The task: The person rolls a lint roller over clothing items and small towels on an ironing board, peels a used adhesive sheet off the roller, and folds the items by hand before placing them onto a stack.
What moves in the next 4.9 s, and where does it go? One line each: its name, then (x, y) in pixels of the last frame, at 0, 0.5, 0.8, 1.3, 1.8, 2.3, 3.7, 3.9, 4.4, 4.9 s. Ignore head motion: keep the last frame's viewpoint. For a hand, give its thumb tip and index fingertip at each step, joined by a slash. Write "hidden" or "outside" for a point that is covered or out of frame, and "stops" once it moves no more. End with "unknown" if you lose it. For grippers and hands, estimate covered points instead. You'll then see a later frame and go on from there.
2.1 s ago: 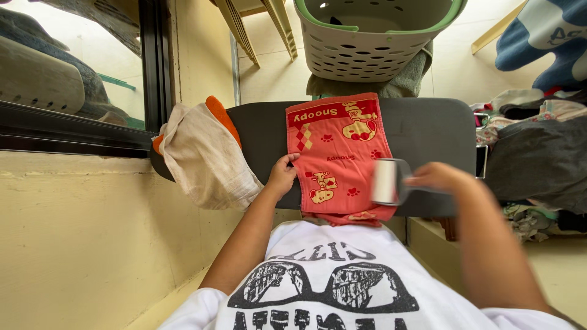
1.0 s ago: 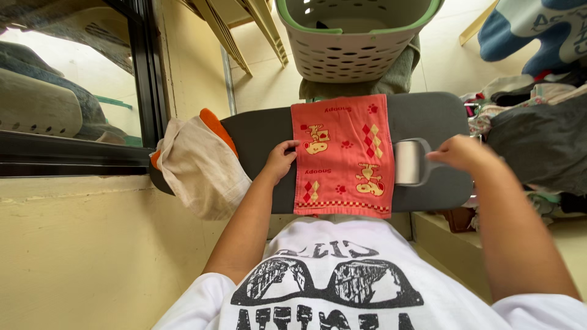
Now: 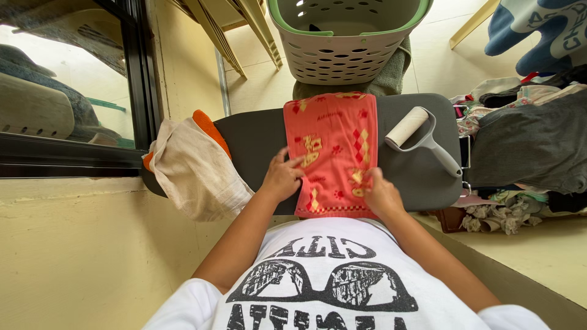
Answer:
red Snoopy towel: (332, 156) (322, 145) (340, 159) (338, 162) (328, 163) (332, 164) (338, 163) (333, 159) (324, 154) (331, 154)
gray-handled lint roller: (419, 138) (419, 138) (419, 138) (419, 138) (334, 119) (392, 143) (437, 144) (437, 144) (390, 132) (399, 144)
left hand: (298, 179)/(305, 174) (281, 139)/(298, 140) (302, 187)/(305, 186) (294, 192)/(291, 186) (290, 173)/(289, 174) (294, 176)/(284, 172) (302, 183)/(307, 167) (297, 150)/(297, 127) (294, 178)/(290, 171) (290, 178)/(285, 167)
right hand: (370, 184)/(379, 176) (366, 122)/(369, 115) (360, 180)/(383, 163) (375, 193)/(381, 195) (354, 128)/(354, 133) (407, 142)/(416, 142) (362, 169)/(370, 158) (363, 128)/(356, 120) (399, 132)/(396, 141) (405, 140)/(413, 142)

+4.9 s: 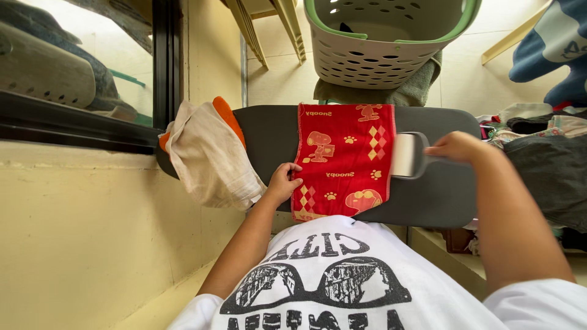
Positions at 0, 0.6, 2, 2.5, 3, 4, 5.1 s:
red Snoopy towel: (345, 159) (336, 159) (345, 157) (346, 156) (344, 171) outside outside
gray-handled lint roller: (415, 155) (408, 165) (410, 191) (405, 204) (441, 186) stops
left hand: (301, 181)/(297, 170) (295, 178)/(304, 164) (289, 177)/(298, 164) (298, 165)/(305, 166) (323, 190)/(327, 177) outside outside
right hand: (422, 151)/(429, 154) (409, 188)/(412, 178) (415, 189)/(423, 197) (414, 201)/(421, 206) (371, 185)/(390, 176) outside (542, 187)/(556, 183)

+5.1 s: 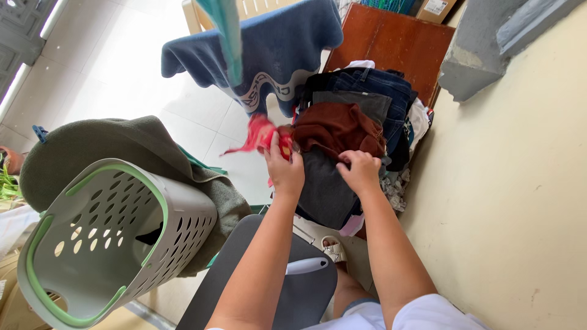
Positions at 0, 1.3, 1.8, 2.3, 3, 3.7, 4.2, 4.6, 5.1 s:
red Snoopy towel: (267, 138) (335, 141) (273, 254) stops
left hand: (294, 150)/(273, 132) (297, 166)/(298, 148) (307, 225)/(292, 194) outside outside outside outside outside outside
right hand: (336, 171)/(338, 158) (364, 175)/(368, 175) (311, 206)/(314, 201) outside outside outside/(257, 318) outside/(188, 312) outside/(235, 315) (295, 324)/(296, 316)

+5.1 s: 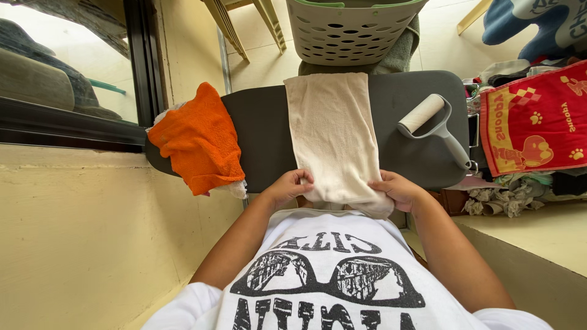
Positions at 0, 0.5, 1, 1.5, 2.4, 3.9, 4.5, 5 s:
gray-handled lint roller: (433, 126) (419, 132) (295, 133) (334, 132) (362, 108) (333, 151) (405, 143) (364, 153)
beige towel: (336, 142) (324, 150) (322, 149) (308, 154) (312, 150) (324, 128) (312, 121) (312, 118)
left hand: (315, 190)/(311, 186) (297, 187)/(300, 183) (277, 172)/(276, 164) (277, 161)/(281, 154) (282, 149)/(285, 139) (277, 141)/(282, 128) (285, 125)/(284, 109) (280, 131)/(289, 125)
right hand: (370, 184)/(365, 182) (424, 138)/(432, 140) (305, 134)/(312, 133) (346, 133)/(353, 130) (353, 135)/(366, 130) (344, 151)/(352, 153) (410, 142)/(417, 144) (371, 150)/(381, 157)

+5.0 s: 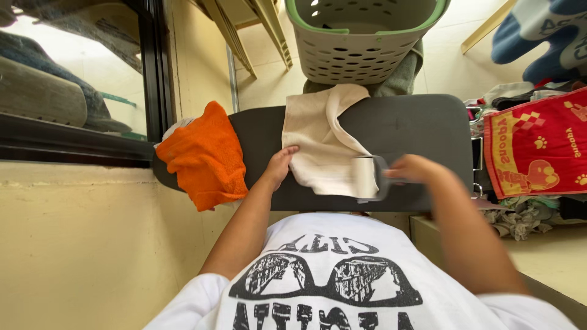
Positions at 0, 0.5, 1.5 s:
gray-handled lint roller: (376, 178) (431, 139) (431, 139)
beige towel: (323, 142) (328, 145) (342, 159)
left hand: (291, 154)/(300, 148) (307, 165)/(310, 161) (303, 190)/(301, 184)
right hand: (383, 174)/(394, 181) (354, 167)/(356, 143) (363, 191)/(362, 182)

